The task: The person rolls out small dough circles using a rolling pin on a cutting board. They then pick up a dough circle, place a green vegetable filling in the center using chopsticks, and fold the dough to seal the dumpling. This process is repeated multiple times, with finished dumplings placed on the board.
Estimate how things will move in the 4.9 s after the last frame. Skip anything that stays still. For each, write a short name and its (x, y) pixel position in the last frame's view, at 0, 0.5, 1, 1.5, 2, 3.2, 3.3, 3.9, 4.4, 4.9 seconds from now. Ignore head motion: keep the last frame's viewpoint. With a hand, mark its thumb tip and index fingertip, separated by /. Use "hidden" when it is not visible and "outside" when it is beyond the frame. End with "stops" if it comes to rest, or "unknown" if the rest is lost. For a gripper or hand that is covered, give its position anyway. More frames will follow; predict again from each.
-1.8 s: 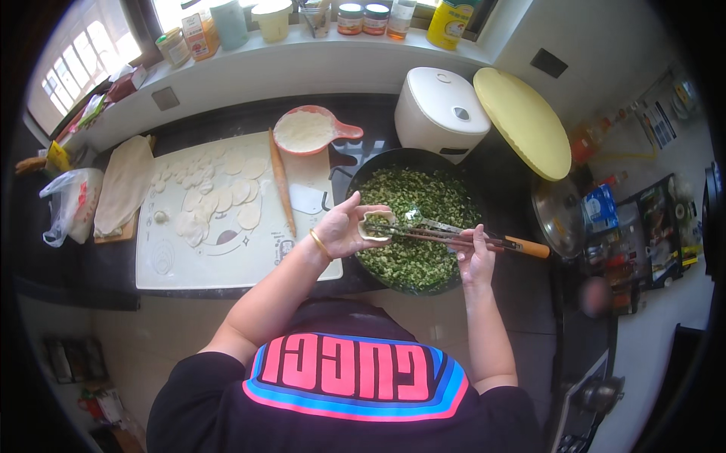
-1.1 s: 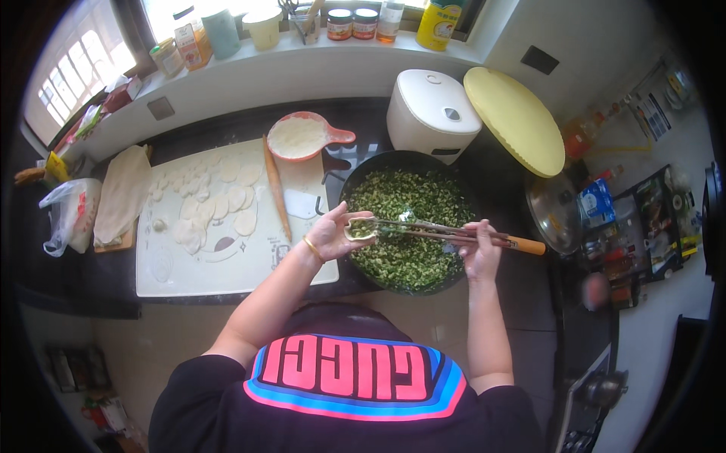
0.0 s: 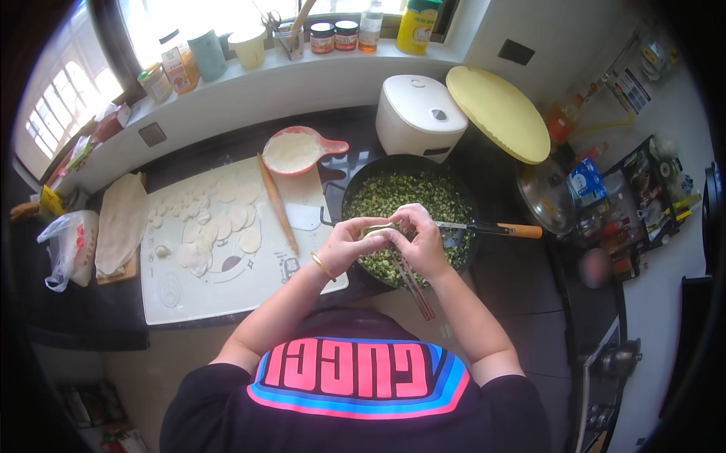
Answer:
left hand: (382, 241)/(386, 219) (390, 244)/(391, 226) (385, 232)/(386, 218) (391, 235)/(393, 220) (394, 237)/(395, 220) (398, 244)/(391, 206) (398, 244)/(392, 205) (395, 239)/(384, 202) (389, 233)/(387, 213) (385, 236)/(390, 222)
right hand: (389, 231)/(393, 224) (392, 232)/(394, 227) (410, 230)/(407, 227) (404, 233)/(406, 228) (408, 229)/(407, 222) (397, 234)/(396, 221) (398, 234)/(396, 222) (398, 223)/(398, 219) (393, 216)/(392, 213) (389, 220)/(389, 217)

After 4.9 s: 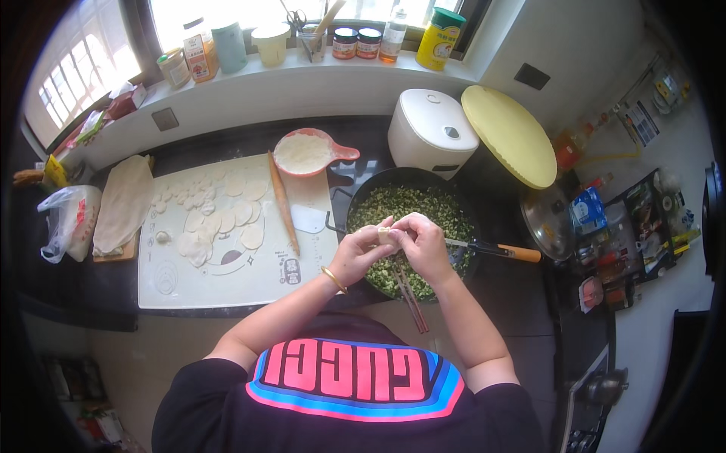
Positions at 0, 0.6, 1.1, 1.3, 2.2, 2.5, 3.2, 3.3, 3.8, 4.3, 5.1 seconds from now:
dumpling wrapper with green filling: (387, 237) (388, 240) (387, 241) (384, 242) (290, 266) (232, 293) (196, 287) (193, 284) (178, 281) (201, 266) (205, 270)
left hand: (389, 247)/(395, 234) (391, 255)/(387, 215) (388, 255)/(377, 207) (386, 253)/(373, 205) (300, 271)/(275, 245) (234, 294)/(219, 277) (195, 291)/(190, 272) (193, 287)/(188, 270) (179, 282)/(176, 266) (209, 269)/(198, 242) (213, 274)/(201, 251)
right hand: (394, 232)/(395, 229) (394, 229)/(395, 225) (390, 231)/(390, 226) (384, 229)/(384, 224) (286, 257)/(282, 248) (277, 266)/(279, 237) (282, 261)/(284, 235) (275, 275)/(277, 247) (230, 288)/(222, 262) (201, 257)/(202, 252) (201, 263)/(202, 261)

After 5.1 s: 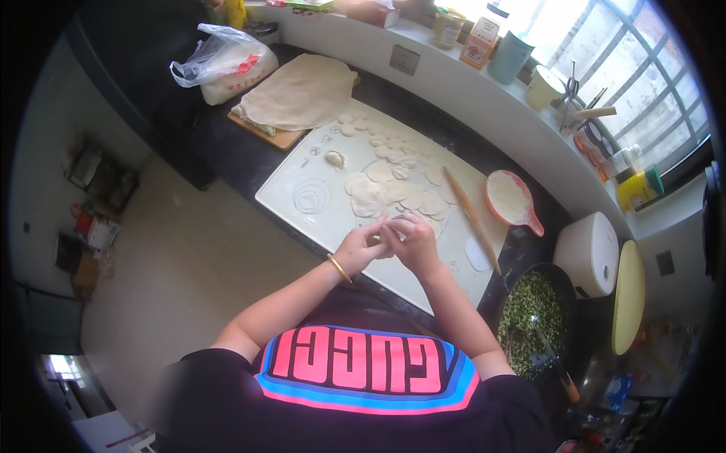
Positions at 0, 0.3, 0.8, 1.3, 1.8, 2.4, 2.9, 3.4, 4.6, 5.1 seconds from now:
dumpling wrapper with green filling: (385, 236) (384, 240) (390, 242) (391, 242) (391, 242) (398, 242) (402, 248) (405, 253) (309, 167) (328, 175)
left hand: (391, 246)/(388, 213) (390, 249)/(390, 215) (395, 249)/(399, 221) (394, 250)/(400, 225) (395, 248)/(400, 226) (400, 249)/(404, 227) (403, 256)/(408, 234) (407, 261)/(411, 239) (311, 179)/(317, 169) (327, 191)/(338, 180)
right hand: (390, 228)/(390, 226) (388, 233)/(389, 228) (396, 237)/(397, 233) (394, 238)/(397, 236) (395, 235)/(397, 234) (403, 240)/(405, 239) (407, 243)/(408, 241) (411, 249)/(412, 247) (398, 272)/(408, 253) (400, 273)/(409, 254)

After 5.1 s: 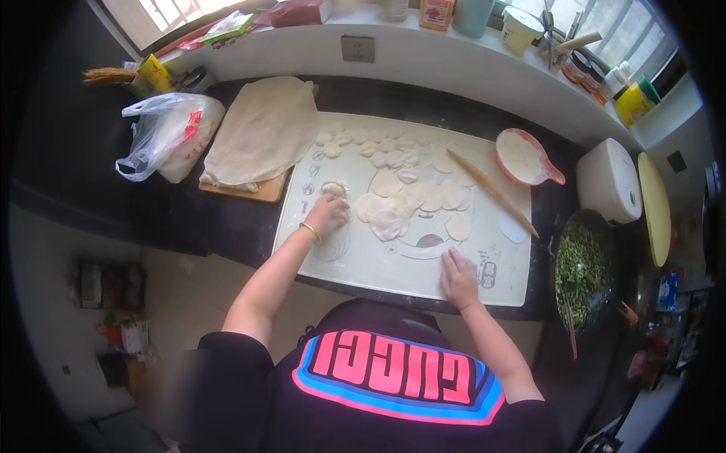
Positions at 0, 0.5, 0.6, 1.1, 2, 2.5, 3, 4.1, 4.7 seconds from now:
dark wooden chopsticks: (571, 328) (571, 328) (571, 328) (571, 328) (571, 328) (571, 328) (571, 328) (622, 273) (618, 275)
round dumpling wrapper: (386, 222) (386, 222) (386, 222) (386, 214) (435, 243) (437, 246) (429, 204) (527, 269) (532, 262)
left hand: (339, 221)/(345, 206) (324, 186)/(318, 176) (329, 179)/(324, 174) (385, 224)/(390, 211) (427, 233)/(427, 228) (431, 229)/(432, 227) (418, 203)/(423, 196) (515, 256)/(522, 252) (520, 248)/(528, 245)
right hand: (445, 275)/(447, 254) (446, 275)/(447, 254) (447, 275)/(447, 255) (450, 274)/(454, 257) (454, 240)/(448, 235) (449, 237)/(444, 235) (550, 271)/(549, 263) (620, 263)/(617, 263) (611, 267)/(606, 268)

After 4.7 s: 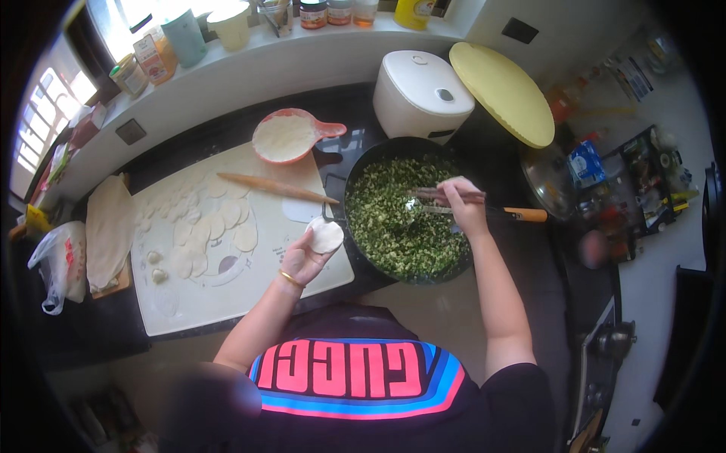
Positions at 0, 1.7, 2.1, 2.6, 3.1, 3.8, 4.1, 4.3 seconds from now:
dark wooden chopsticks: (445, 194) (451, 215) (454, 229) (478, 220) (467, 218) (463, 224) (463, 215) (457, 216)
round dumpling wrapper: (324, 236) (351, 228) (387, 207) (391, 213) (386, 218) stops
left hand: (308, 227)/(322, 218) (327, 209)/(353, 206) (360, 186)/(393, 185) (360, 189)/(396, 193) (354, 191)/(391, 197) (355, 194)/(394, 202) stops
right hand: (441, 187)/(436, 191) (465, 201)/(456, 206) (468, 237)/(466, 232) (498, 207)/(487, 210) (495, 199)/(483, 206) (490, 202)/(477, 210) (491, 196)/(478, 204) (484, 196)/(471, 205)

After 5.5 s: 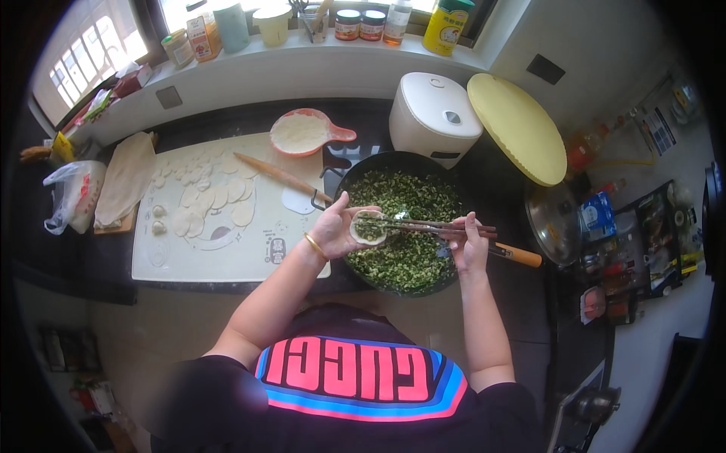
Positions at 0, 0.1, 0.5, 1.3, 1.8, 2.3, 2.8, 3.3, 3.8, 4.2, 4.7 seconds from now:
dark wooden chopsticks: (436, 228) (433, 229) (431, 231) (401, 289) stops
round dumpling wrapper: (368, 228) (368, 228) (366, 228) (360, 226) (370, 226) (377, 222) (390, 220) stops
left hand: (345, 192)/(380, 209) (345, 193)/(380, 209) (345, 192)/(380, 211) (341, 198)/(372, 208) (375, 236)/(388, 214) (385, 235)/(394, 204) (384, 230)/(387, 205) (386, 223)/(388, 202) (387, 229)/(392, 204) (386, 229)/(388, 202) (388, 234)/(393, 207)
right hand: (473, 214)/(458, 222) (472, 215)/(456, 223) (468, 214)/(455, 224) (402, 281)/(397, 273) (385, 229)/(391, 225) (391, 223)/(393, 217) (410, 213)/(409, 209) (421, 223)/(423, 207) (405, 229)/(407, 221) stops

